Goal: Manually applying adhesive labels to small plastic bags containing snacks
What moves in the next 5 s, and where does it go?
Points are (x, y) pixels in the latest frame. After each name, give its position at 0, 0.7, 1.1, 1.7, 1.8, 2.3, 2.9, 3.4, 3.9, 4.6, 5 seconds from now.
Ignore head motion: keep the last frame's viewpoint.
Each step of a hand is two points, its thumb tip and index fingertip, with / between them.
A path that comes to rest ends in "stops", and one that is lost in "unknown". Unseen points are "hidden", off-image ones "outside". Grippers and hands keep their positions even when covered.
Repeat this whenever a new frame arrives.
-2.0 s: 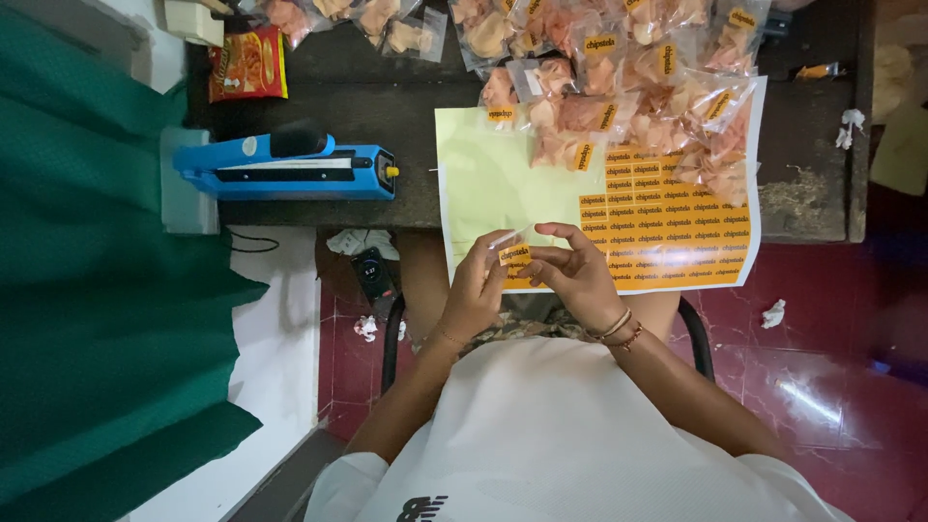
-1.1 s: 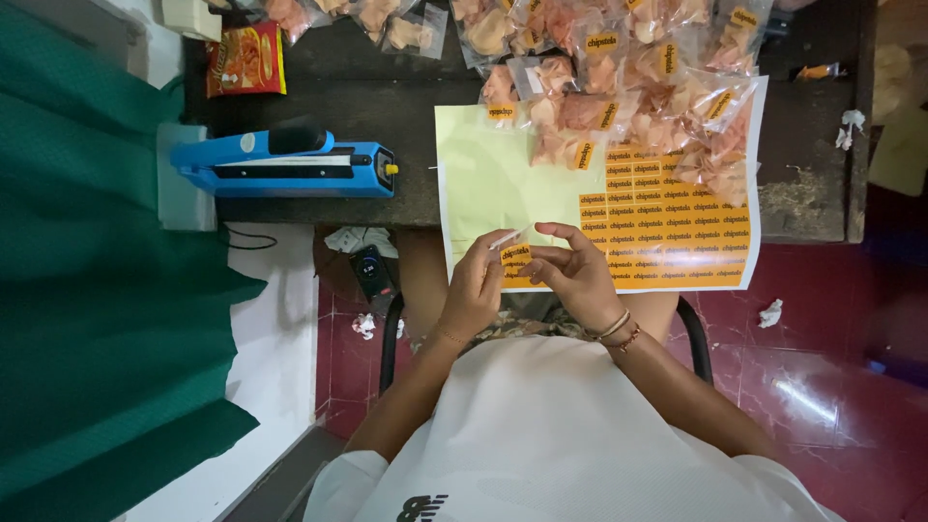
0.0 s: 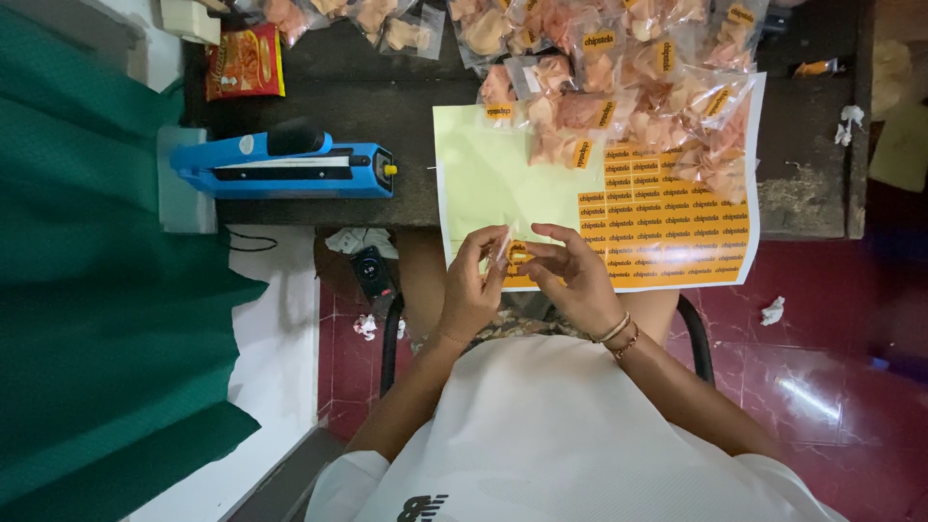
small clear snack bag: (500, 249) (499, 251) (499, 252) (512, 267) (514, 267) (513, 260) (517, 258) (515, 249) (531, 233) stops
orange chipstala sticker: (516, 251) (510, 253) (510, 253) (524, 268) (527, 269) (528, 272) hidden hidden hidden hidden hidden
left hand: (503, 254)/(506, 227) (502, 255)/(501, 237) (502, 257)/(498, 241) (515, 269)/(513, 257) (520, 270)/(516, 258) (524, 269)/(521, 259) (512, 260)/(508, 250) (502, 256)/(483, 253) (510, 273)/(517, 257) (513, 262)/(514, 268) (510, 259)/(513, 265)
right hand: (529, 272)/(531, 229) (537, 285)/(529, 229) (538, 268)/(537, 224) (526, 269)/(520, 259) (526, 270)/(522, 262) (525, 274)/(529, 269) (519, 280)/(520, 277) (526, 274)/(523, 274) (536, 268)/(532, 267) (536, 267)/(534, 259) (539, 258)/(538, 257)

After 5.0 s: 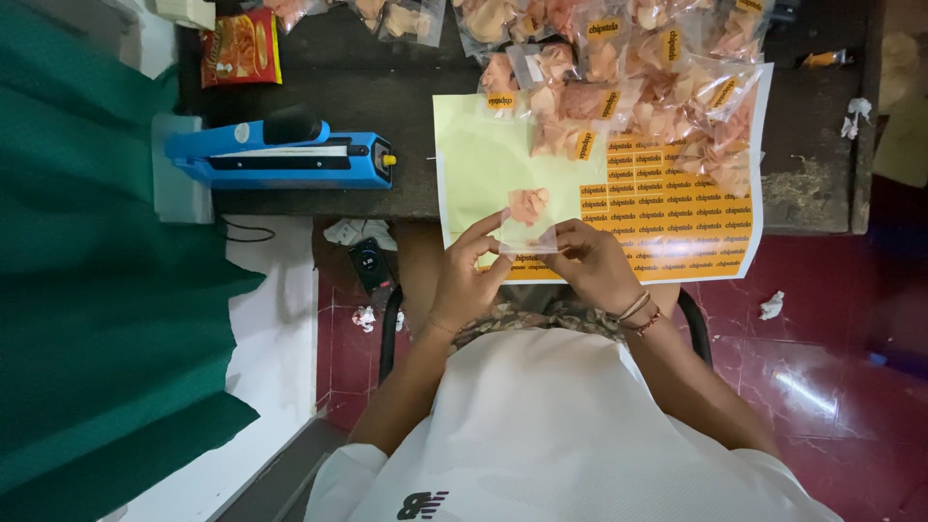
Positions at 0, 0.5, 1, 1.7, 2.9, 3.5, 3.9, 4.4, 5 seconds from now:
small clear snack bag: (528, 219) (526, 212) (527, 236) (525, 247) (526, 177) (523, 183) (523, 178) (524, 178) (527, 168)
left hand: (510, 251)/(513, 257) (502, 251)/(511, 256) (504, 252)/(506, 254) (502, 252)/(511, 259) (499, 161)/(508, 169) (505, 158)/(511, 156) (503, 152)/(513, 161) (504, 157)/(513, 157) (514, 183)/(511, 152)
right hand: (540, 250)/(538, 250) (546, 250)/(546, 246) (547, 248)/(548, 245) (548, 255)/(545, 252) (551, 163)/(549, 166) (546, 169)/(548, 171) (548, 163)/(547, 165) stops

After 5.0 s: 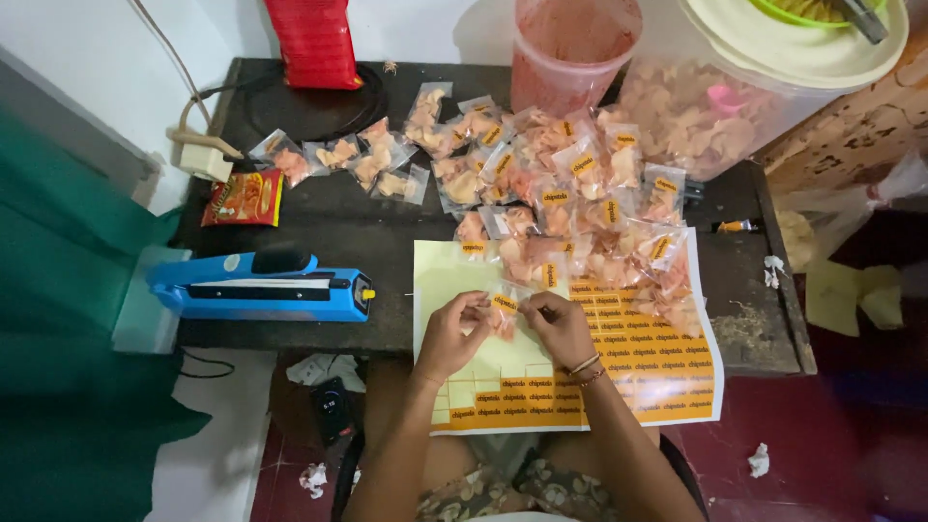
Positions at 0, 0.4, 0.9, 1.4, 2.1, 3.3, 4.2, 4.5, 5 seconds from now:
small clear snack bag: (502, 310) (501, 309) (495, 319) (491, 324) (496, 331) stops
left hand: (490, 324)/(486, 296) (489, 326)/(483, 294) (489, 316)/(490, 305) (485, 314)/(482, 316) (492, 321)/(491, 318) stops
right hand: (523, 304)/(523, 312) (519, 307)/(520, 312) (514, 318)/(512, 317) (511, 319)/(513, 320) (504, 326)/(506, 311) stops

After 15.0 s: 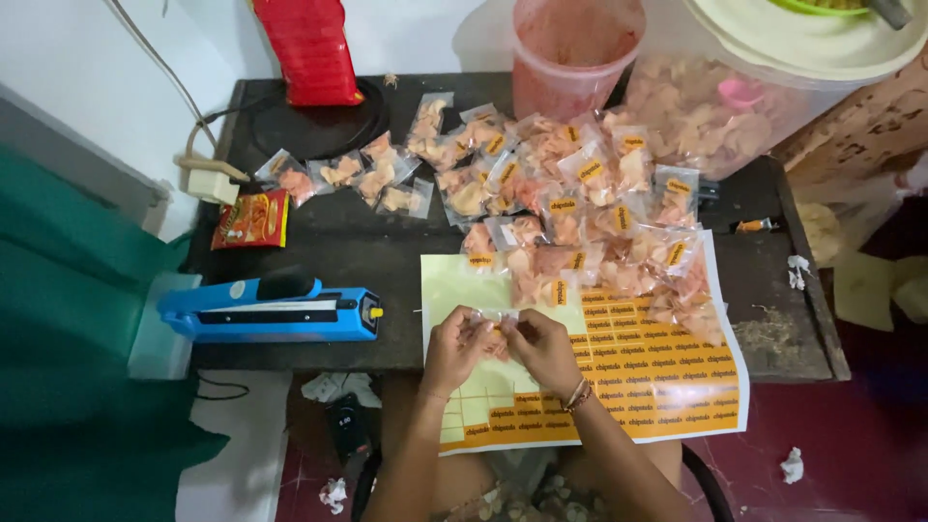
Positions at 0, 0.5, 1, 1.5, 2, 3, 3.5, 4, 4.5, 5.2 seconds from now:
small clear snack bag: (493, 334) (499, 341) (497, 339) (495, 346) (495, 347) (494, 345) (545, 155) stops
orange chipstala sticker: hidden hidden hidden hidden hidden (491, 344) (538, 152) stops
small clear snack bag: (403, 200) (403, 200) (403, 200) (403, 200) (403, 200) (403, 200) (403, 200) (403, 200) (423, 187) (480, 300)
left hand: (490, 326)/(482, 326) (491, 325)/(484, 324) (492, 327)/(486, 324) (489, 327)/(486, 327) (490, 325)/(486, 323) (464, 313)/(483, 319) (454, 310)/(491, 314) (438, 323)/(484, 305) (440, 317)/(484, 306) (483, 324)/(468, 297)
right hand: (506, 329)/(507, 333) (507, 328)/(509, 333) (502, 329)/(513, 336) (505, 328)/(513, 343) (510, 327)/(511, 341) (512, 326)/(511, 334) (585, 189)/(608, 176) (421, 210)/(434, 199) (440, 195)/(442, 182) (496, 282)/(486, 246)

